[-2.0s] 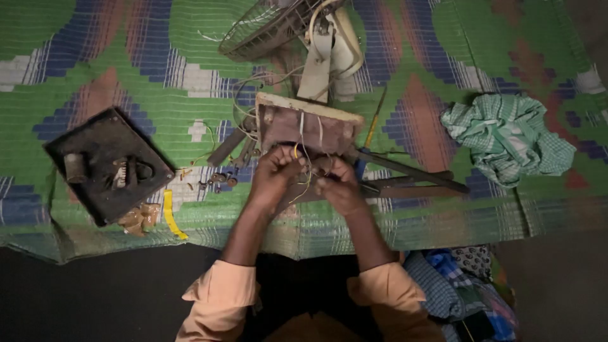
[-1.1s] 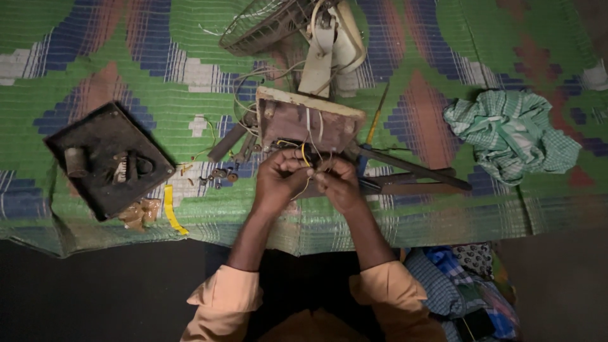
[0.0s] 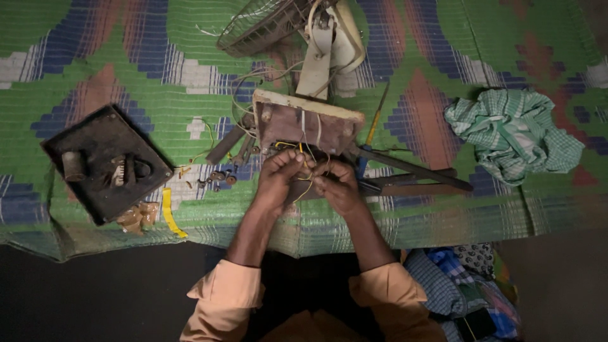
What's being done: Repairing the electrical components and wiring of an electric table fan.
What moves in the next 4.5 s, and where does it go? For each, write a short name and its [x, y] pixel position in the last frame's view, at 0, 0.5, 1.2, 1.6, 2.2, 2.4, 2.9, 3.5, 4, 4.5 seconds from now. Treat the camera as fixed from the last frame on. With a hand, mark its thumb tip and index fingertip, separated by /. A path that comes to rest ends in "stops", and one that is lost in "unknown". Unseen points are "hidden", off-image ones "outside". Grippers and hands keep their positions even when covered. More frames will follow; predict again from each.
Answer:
long yellow wire sleeve: [301, 147] [299, 149] [303, 153] [304, 154] [303, 152] [305, 153] [311, 157] [304, 156] stops
left hand: [300, 156]/[306, 163] [299, 159]/[302, 164] [305, 172]/[295, 155] [303, 177]/[287, 157] [310, 171]/[280, 144] [309, 169]/[282, 146] [308, 176]/[299, 148] [298, 172]/[292, 153] [308, 173]/[307, 170] [306, 171]/[305, 173]

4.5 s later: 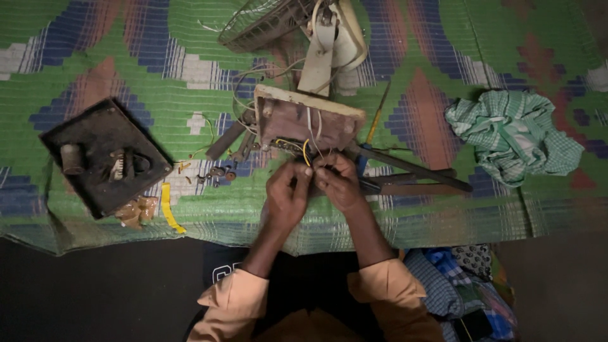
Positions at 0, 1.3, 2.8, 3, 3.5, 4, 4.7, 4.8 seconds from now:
long yellow wire sleeve: [305, 152] [296, 151] [293, 195] [282, 205] [306, 174] [311, 173] [308, 179] [308, 178]
left hand: [307, 169]/[306, 172] [289, 190]/[289, 189] [297, 205]/[299, 205] [296, 209]/[299, 208] [306, 185]/[303, 182] [306, 187]/[302, 185] [305, 188]/[301, 189] [305, 189]/[299, 191]
right hand: [321, 171]/[322, 165] [323, 169]/[320, 162] [326, 169]/[325, 160] [330, 169]/[332, 161] [314, 178]/[316, 165] [309, 181]/[311, 168] [313, 182]/[320, 177] [312, 181]/[317, 177]

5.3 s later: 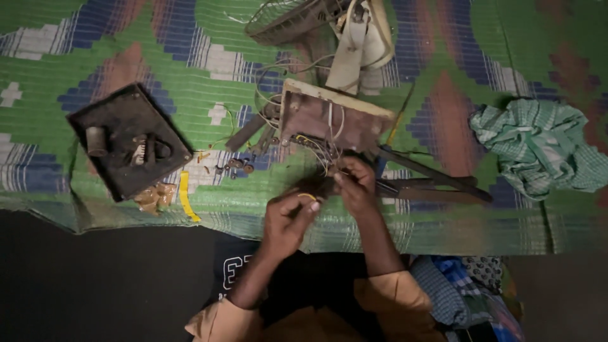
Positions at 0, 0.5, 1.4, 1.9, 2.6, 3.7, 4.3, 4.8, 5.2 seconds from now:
long yellow wire sleeve: [307, 196] [327, 207] [282, 182] [201, 153] hidden [200, 143] stops
left hand: [314, 204]/[313, 210] [324, 213]/[319, 216] [284, 192]/[291, 196] [201, 163]/[189, 170] [189, 159]/[190, 169] [312, 206]/[316, 207] [215, 176]/[211, 171] [186, 170]/[188, 169] [201, 178]/[197, 173]

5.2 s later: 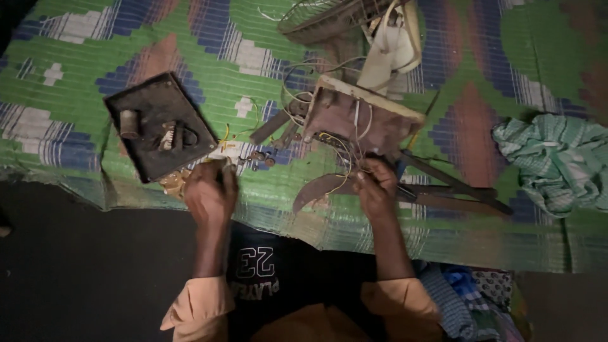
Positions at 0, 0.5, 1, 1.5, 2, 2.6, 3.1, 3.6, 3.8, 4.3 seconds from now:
short yellow wire sleeve: hidden [226, 153] [298, 192] [319, 193] [317, 192] [316, 198] [295, 172] hidden hidden hidden
left hand: [225, 166]/[222, 160] [223, 160]/[225, 157] [291, 201]/[288, 200] [307, 203]/[310, 207] [310, 201]/[310, 202] [314, 206]/[308, 201] [291, 182]/[291, 181] [244, 152]/[242, 149] [310, 178]/[306, 174] [343, 177]/[341, 174]

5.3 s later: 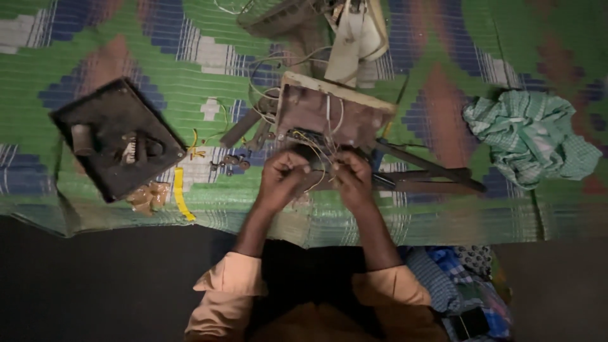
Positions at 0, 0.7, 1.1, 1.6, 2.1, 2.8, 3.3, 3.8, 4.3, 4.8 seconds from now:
bunch of thin fan wires: [325, 155] [321, 152] [325, 149] [319, 156] [320, 157] [321, 147] [319, 146] [318, 142] [316, 145] [320, 148]
left hand: [309, 171]/[305, 170] [306, 164]/[300, 152] [345, 149]/[321, 126] [309, 146]/[305, 136] [311, 152]/[312, 138] [318, 154]/[321, 154] [307, 152]/[304, 142] [319, 158]/[316, 147] [314, 167]/[315, 164] [250, 170]/[251, 172]
right hand: [335, 166]/[334, 160] [341, 161]/[327, 161] [338, 164]/[332, 162] [362, 156]/[353, 161] [361, 155]/[351, 156] [322, 144]/[324, 147] [328, 145]/[324, 143] [323, 145]/[321, 145] [320, 144]/[322, 147] [329, 144]/[330, 147]

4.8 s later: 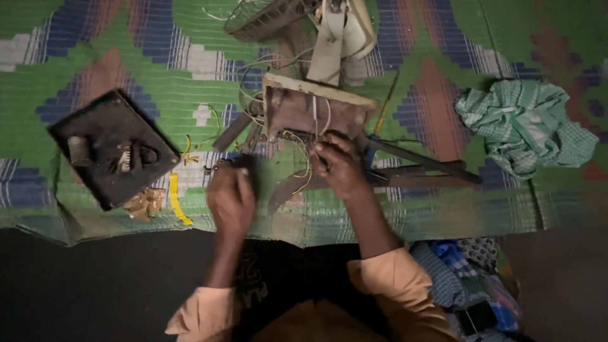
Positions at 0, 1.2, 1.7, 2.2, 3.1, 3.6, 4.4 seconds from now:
bunch of thin fan wires: [310, 149] [310, 142] [312, 146] [310, 146] [306, 145] [303, 144] [321, 141]
left hand: [241, 175]/[242, 176] [311, 158]/[307, 151] [297, 159]/[293, 168] [305, 126]/[308, 122] [302, 153]/[307, 159] [298, 164]/[301, 176] [248, 172]/[249, 175]
right hand: [319, 145]/[319, 148] [316, 145]/[317, 146] [324, 143]/[323, 142] [334, 139]/[328, 144] [304, 158]/[307, 144] [309, 144]/[307, 143] [334, 148]/[335, 147]

